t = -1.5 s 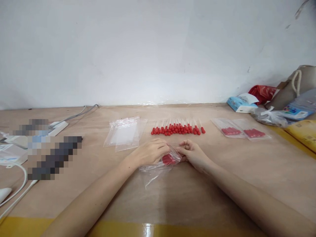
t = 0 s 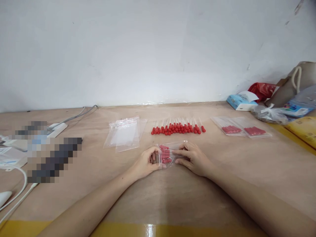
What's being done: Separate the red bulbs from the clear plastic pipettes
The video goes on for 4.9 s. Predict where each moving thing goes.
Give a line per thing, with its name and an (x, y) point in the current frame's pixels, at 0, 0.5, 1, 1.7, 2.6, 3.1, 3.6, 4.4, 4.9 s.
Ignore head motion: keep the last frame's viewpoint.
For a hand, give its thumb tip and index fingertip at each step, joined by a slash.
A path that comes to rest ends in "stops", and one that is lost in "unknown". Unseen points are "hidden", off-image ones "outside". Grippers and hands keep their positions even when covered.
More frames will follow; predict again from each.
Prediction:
bunch of red-bulb pipettes: hidden hidden (162, 157) (160, 156) (146, 126) (149, 129) stops
bunch of red-bulb pipettes: hidden hidden hidden hidden (165, 150) (165, 150) (164, 150) (161, 153) (125, 123)
left hand: (165, 166)/(161, 157) (163, 164)/(162, 156) (162, 163)/(164, 158) (162, 160)/(164, 155) (148, 128)/(147, 127) (153, 136)/(149, 126) (161, 154)/(165, 151) (160, 155)/(158, 154) (125, 125)/(121, 122)
right hand: (176, 161)/(171, 152) (176, 161)/(171, 152) (180, 162)/(174, 152) (180, 160)/(173, 152) (180, 160)/(174, 153) (180, 160)/(173, 152) (180, 160)/(174, 149) (182, 156)/(175, 149) (178, 165)/(173, 148)

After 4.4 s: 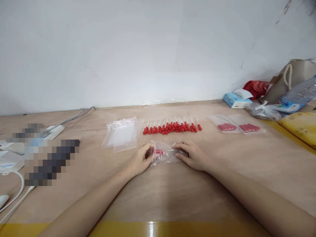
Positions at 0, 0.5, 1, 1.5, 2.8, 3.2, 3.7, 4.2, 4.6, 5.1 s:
clear zip bag: (167, 153) (164, 151) (166, 151) (166, 151) (124, 134) (119, 135) stops
clear zip bag: (224, 124) (224, 124) (224, 124) (224, 124) (221, 122) (228, 103) (164, 148) (168, 164) (168, 162) (173, 171)
bunch of red-bulb pipettes: (158, 152) (122, 124) (150, 126) (150, 127) hidden hidden hidden hidden hidden hidden
left hand: (157, 154)/(156, 153) (122, 126)/(118, 123) (150, 127)/(152, 127) (152, 139)/(154, 135) (119, 134)/(115, 136) (126, 136)/(122, 133) (158, 153)/(160, 147) (157, 157)/(156, 144) (159, 164)/(156, 154) (159, 167)/(157, 160)
right hand: (179, 155)/(172, 148) (175, 164)/(170, 147) (176, 162)/(172, 148) (175, 163)/(171, 148) (221, 127)/(224, 129) (231, 110)/(229, 109) (170, 153)/(176, 162) (168, 170)/(161, 155) (169, 168)/(164, 153) (159, 159)/(153, 163)

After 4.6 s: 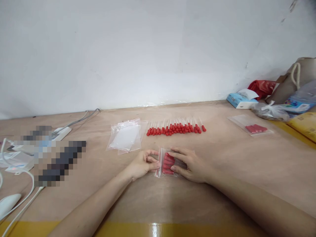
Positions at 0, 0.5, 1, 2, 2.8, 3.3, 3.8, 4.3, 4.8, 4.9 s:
clear zip bag: (173, 163) (178, 172) (176, 171) (173, 152) stops
bunch of red-bulb pipettes: hidden hidden hidden hidden (167, 149) (156, 145) (155, 124) (156, 129) hidden hidden
left hand: (164, 165)/(161, 155) (164, 168)/(161, 161) (164, 158)/(161, 155) (159, 156)/(166, 152) (165, 158)/(169, 151) (152, 147)/(152, 142) (155, 127)/(156, 124) (161, 135)/(160, 130) (166, 154)/(168, 150) (165, 154)/(166, 152)
right hand: (174, 169)/(168, 154) (164, 161)/(158, 164) (166, 153)/(162, 157) (182, 160)/(174, 149) (183, 156)/(175, 146) stops

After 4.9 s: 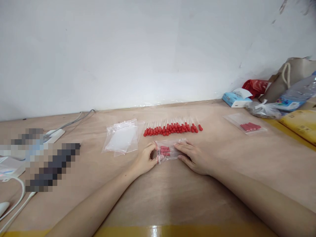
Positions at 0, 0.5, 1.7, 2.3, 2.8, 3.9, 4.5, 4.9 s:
bunch of red-bulb pipettes: (166, 152) (165, 153) (163, 126) hidden hidden hidden hidden hidden
red-bulb pipette: hidden hidden (166, 149) (166, 149) (153, 145) hidden hidden hidden
left hand: (162, 155)/(162, 152) (160, 156)/(162, 154) (164, 126)/(170, 126) (155, 148)/(156, 146) (151, 146)/(150, 145) (159, 150)/(165, 142) (159, 157)/(164, 150) (157, 154)/(156, 144)
right hand: (180, 156)/(173, 146) (180, 157)/(172, 146) (180, 157)/(172, 147) (180, 157)/(172, 148) (180, 157)/(172, 148) (180, 160)/(173, 149) (179, 169)/(170, 151) (201, 128)/(201, 127)

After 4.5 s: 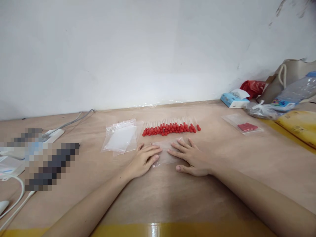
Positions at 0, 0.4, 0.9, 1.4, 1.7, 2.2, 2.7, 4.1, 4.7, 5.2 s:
clear zip bag: (167, 155) (170, 156) (129, 129) (124, 135) stops
clear zip bag: (243, 124) (243, 124) (243, 124) (236, 121) (231, 104) (159, 156) (162, 158) (162, 165) (161, 167) (162, 160)
left hand: (157, 156)/(163, 150) (156, 154)/(155, 143) (124, 136)/(121, 134) (121, 138)/(114, 132) (126, 138)/(123, 134) (160, 156)/(163, 146) (161, 163)/(165, 150) (174, 153)/(174, 154) (170, 151)/(175, 151) (162, 167)/(166, 149)
right hand: (177, 168)/(169, 150) (199, 128)/(199, 127) (199, 124)/(197, 126) (241, 126)/(236, 125) (234, 112)/(230, 104) (170, 161)/(162, 152) (175, 152)/(179, 156) (175, 152)/(178, 159) (177, 152)/(178, 152) (174, 159)/(171, 150)

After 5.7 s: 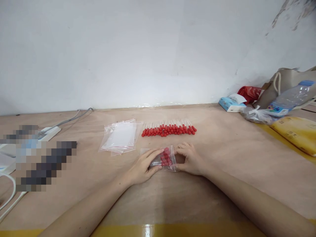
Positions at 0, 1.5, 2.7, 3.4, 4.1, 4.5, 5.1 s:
clear zip bag: (159, 160) (162, 160) (162, 159) (162, 159) (165, 160) (167, 160) (170, 157)
bunch of red-bulb pipettes: (164, 157) (168, 157) (192, 126) (193, 128) stops
right hand: (171, 168)/(170, 158) (175, 163)/(175, 158) (197, 129)/(190, 125) (196, 128)/(194, 128) (170, 159)/(181, 162) (176, 157)/(178, 159) (175, 161)/(174, 152)

